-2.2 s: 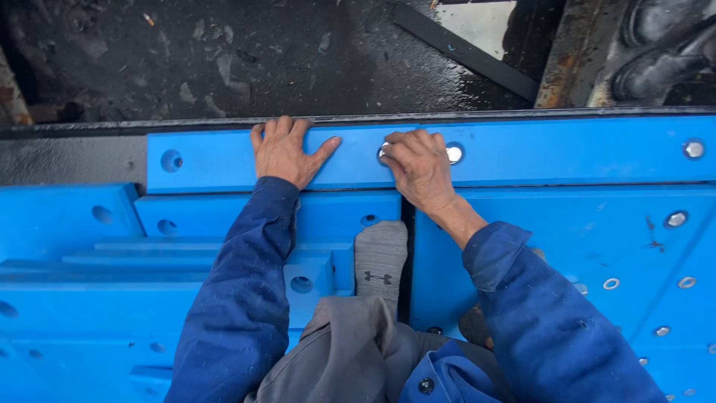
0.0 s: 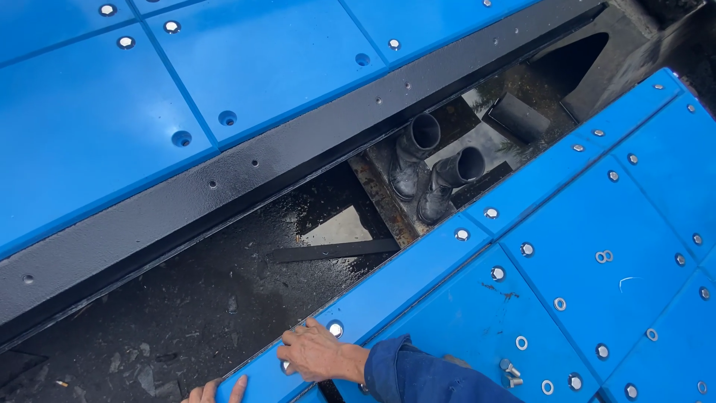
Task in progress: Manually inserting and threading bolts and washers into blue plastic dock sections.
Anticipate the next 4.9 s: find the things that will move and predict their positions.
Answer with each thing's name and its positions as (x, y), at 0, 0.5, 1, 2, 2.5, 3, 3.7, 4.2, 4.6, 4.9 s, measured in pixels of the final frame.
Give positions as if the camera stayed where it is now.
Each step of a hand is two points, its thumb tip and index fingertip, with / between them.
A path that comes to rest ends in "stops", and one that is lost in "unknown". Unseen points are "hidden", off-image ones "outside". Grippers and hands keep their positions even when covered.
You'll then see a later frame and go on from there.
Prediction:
flat metal washer: (521, 343) (521, 343) (521, 343) (521, 343) (521, 343) (521, 343) (519, 337) (207, 376) outside outside
right hand: (289, 378)/(289, 360) (293, 375)/(287, 363) (290, 379)/(293, 364) (497, 364)/(506, 342) (530, 353)/(536, 349) (528, 349)/(534, 342) (515, 338)/(528, 333) (211, 375)/(210, 363) outside outside

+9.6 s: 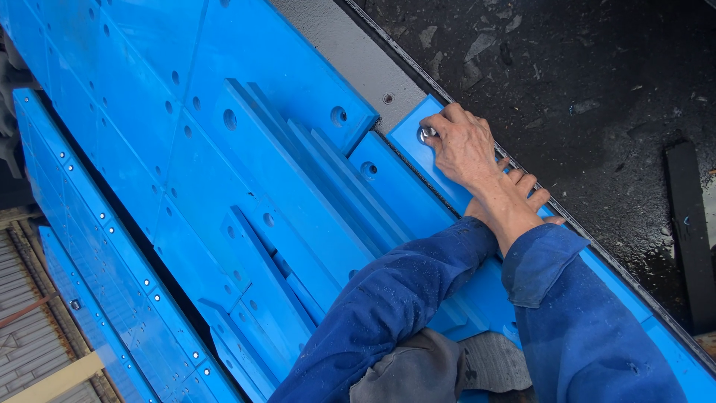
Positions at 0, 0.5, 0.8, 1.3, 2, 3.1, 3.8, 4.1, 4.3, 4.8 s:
left hand: (557, 230)/(541, 192) (555, 228)/(540, 192) (550, 232)/(540, 197) (522, 229)/(532, 179) (531, 222)/(528, 179) (534, 224)/(532, 181) (544, 218)/(541, 183) (616, 304)/(615, 264) (641, 317)/(634, 282) (637, 309)/(634, 282)
right hand: (426, 140)/(428, 130) (422, 141)/(430, 131) (417, 139)/(431, 133) (421, 138)/(436, 131) (417, 137)/(435, 129) (423, 137)/(435, 130) (588, 135)/(598, 133) outside outside outside

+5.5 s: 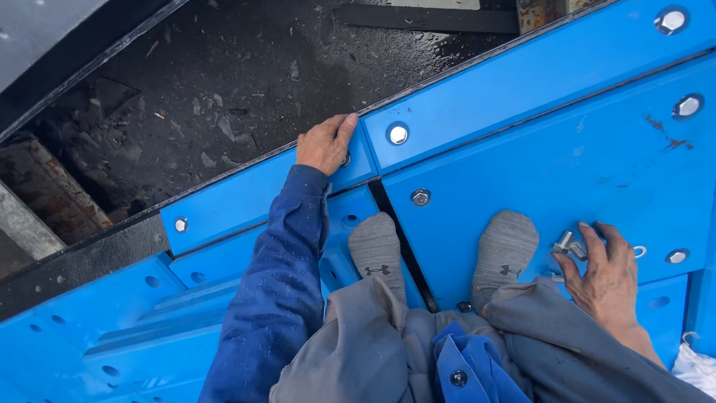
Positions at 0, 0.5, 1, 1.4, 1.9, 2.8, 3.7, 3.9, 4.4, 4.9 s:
stack of blue plastic strips: (168, 336) (168, 336) (168, 336) (168, 336) (198, 348) (162, 363) (152, 373) stops
blue plastic strip: hidden hidden hidden hidden (276, 375) (276, 375) (267, 350) (269, 357) outside outside
left hand: (353, 118)/(349, 118) (340, 113)/(337, 116) (332, 143)/(313, 124) (302, 155)/(283, 137) (258, 352)/(203, 373) (298, 281)/(274, 268) (372, 314)/(341, 298) (366, 321)/(334, 309) (302, 383)/(280, 385) (320, 345)/(300, 355)
right hand: (559, 256)/(586, 225) (565, 258)/(599, 224) (550, 265)/(560, 241) (573, 251)/(599, 219) (438, 192)/(425, 156) (368, 196)/(350, 148) (390, 165)/(379, 122) (402, 146)/(402, 127) (415, 134)/(411, 117) (397, 160)/(399, 124)

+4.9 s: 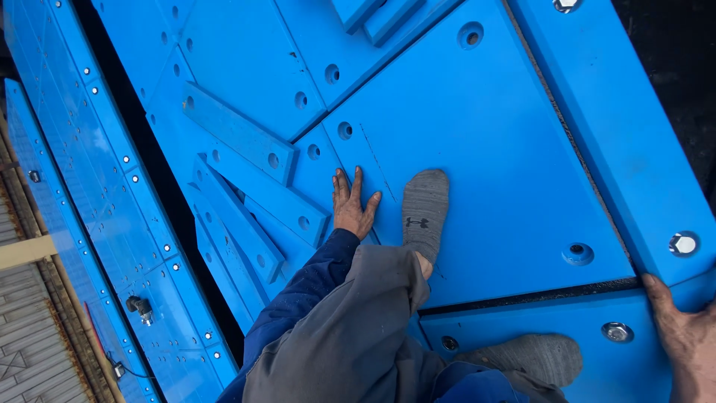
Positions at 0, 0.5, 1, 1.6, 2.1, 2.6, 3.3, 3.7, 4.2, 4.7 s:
large square blue plastic panel: (475, 168) (459, 161) (466, 169) (467, 167) (460, 165) (473, 170) (478, 168) (477, 172) stops
left hand: (383, 194)/(362, 167) (390, 145)/(350, 116) (398, 153)/(356, 126) (402, 149)/(357, 124) (404, 145)/(357, 122) (403, 147)/(353, 120) (403, 144)/(354, 117) (405, 147)/(354, 120) (418, 159)/(389, 119) (543, 135)/(583, 94)
right hand: (646, 279)/(693, 278) (555, 284)/(571, 259) (582, 278)/(585, 275) (585, 274)/(585, 271) (588, 262)/(611, 251) (597, 262)/(622, 255) (592, 262)/(617, 256) (595, 264)/(620, 259) (643, 382)/(679, 388) outside

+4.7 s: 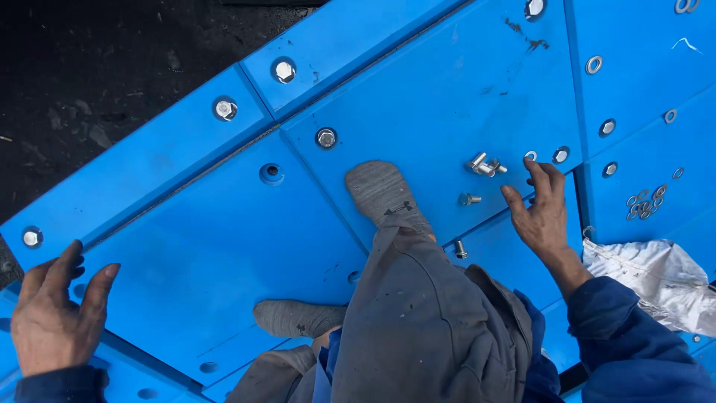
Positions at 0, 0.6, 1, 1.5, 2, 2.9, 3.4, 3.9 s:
handful of silver bolts: (486, 166) (461, 159) (316, 210) (279, 248) (278, 249) (283, 248) hidden hidden
flat metal washer: (594, 65) (594, 65) (594, 65) hidden hidden (378, 147) (327, 194) hidden
left hand: (115, 276)/(67, 258) (321, 204)/(318, 175) (298, 190)/(340, 195) (271, 223)/(282, 243) (267, 223)/(285, 245) (274, 222)/(292, 242) (324, 258)/(301, 242) (293, 196)/(288, 182)
right hand: (503, 188)/(528, 157) (449, 171)/(461, 155) (322, 255)/(304, 203) (568, 83)/(598, 61) (580, 91)/(611, 69) (373, 206)/(379, 158) (500, 186)/(515, 173) (501, 189)/(507, 186)

